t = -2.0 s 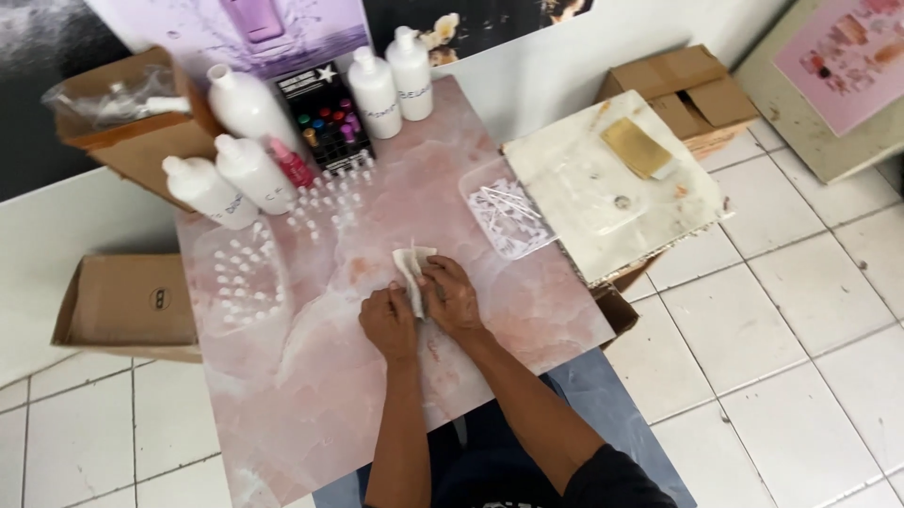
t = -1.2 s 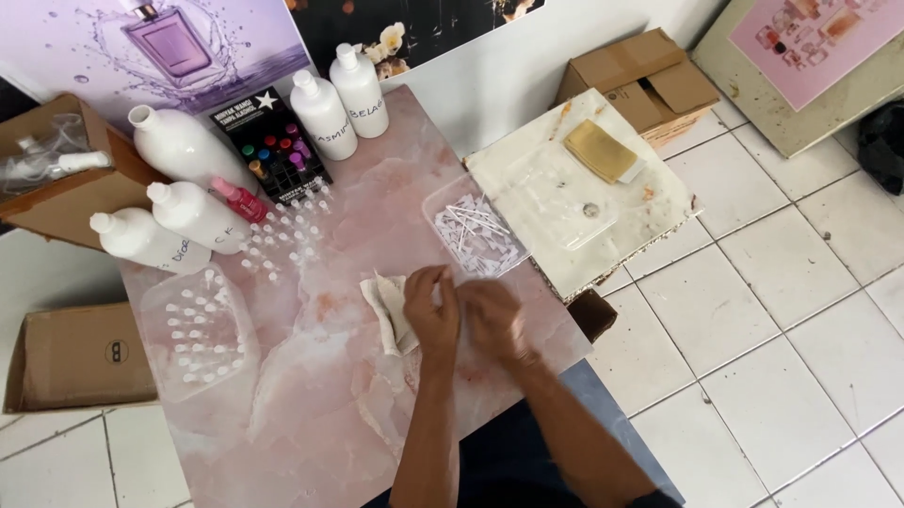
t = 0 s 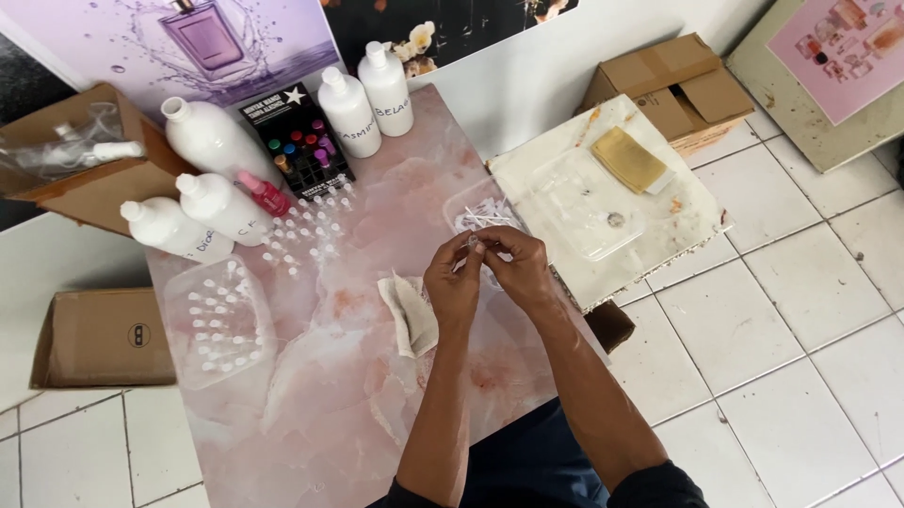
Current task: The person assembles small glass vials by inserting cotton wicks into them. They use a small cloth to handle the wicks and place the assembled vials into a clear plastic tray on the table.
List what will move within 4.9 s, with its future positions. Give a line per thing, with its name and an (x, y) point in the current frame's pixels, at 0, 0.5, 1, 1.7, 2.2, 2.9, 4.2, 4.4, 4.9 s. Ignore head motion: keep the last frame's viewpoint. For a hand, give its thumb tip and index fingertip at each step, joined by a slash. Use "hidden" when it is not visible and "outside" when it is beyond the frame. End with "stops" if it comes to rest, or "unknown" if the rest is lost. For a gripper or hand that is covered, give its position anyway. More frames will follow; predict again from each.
small off-white cloth: (408, 313) (395, 320) (397, 320) (337, 340) (353, 331) (449, 287) (356, 357) (361, 356) (345, 359)
small clear glass vial: (472, 247) (354, 319) (340, 346) hidden hidden (344, 348) hidden hidden hidden
left hand: (479, 245)/(470, 231) (358, 303)/(352, 291) (350, 335)/(344, 326) (352, 339)/(348, 330) (359, 344)/(358, 329) (349, 347)/(341, 331) (360, 341)/(354, 338) (365, 343)/(360, 342) (360, 342)/(348, 331)
right hand: (476, 246)/(472, 234) (402, 303)/(401, 302) (408, 323)/(428, 308) (345, 346)/(342, 349) (349, 339)/(344, 336) (479, 265)/(476, 266) (362, 338)/(358, 327) (363, 322)/(367, 324) (357, 345)/(346, 336)

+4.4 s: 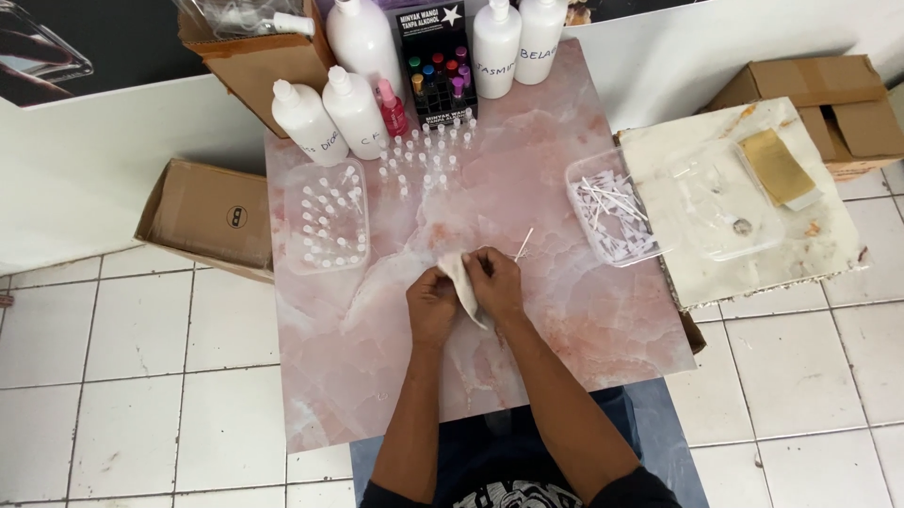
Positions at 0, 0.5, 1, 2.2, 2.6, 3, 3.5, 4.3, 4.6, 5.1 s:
small off-white cloth: (460, 285) (449, 281) (459, 285) (465, 274) (464, 280) (464, 284) (464, 274) (459, 276) (457, 271) (466, 245)
small clear glass vial: hidden hidden hidden hidden hidden (437, 278) (448, 284) hidden hidden (445, 240)
left hand: (466, 274)/(461, 272) (459, 272)/(450, 259) (463, 272)/(454, 258) (465, 282)/(469, 268) (454, 276)/(451, 258) (450, 273)/(443, 258) (463, 277)/(462, 272) (455, 269)/(456, 252) (455, 258)/(455, 241) (448, 241)/(452, 225)
right hand: (463, 256)/(465, 259) (459, 274)/(453, 261) (465, 280)/(462, 272) (466, 249)/(469, 260) (466, 272)/(461, 273) (465, 276)/(460, 279) (464, 257)/(466, 261) (463, 265)/(456, 263) (460, 267)/(456, 246) (477, 232)/(467, 231)

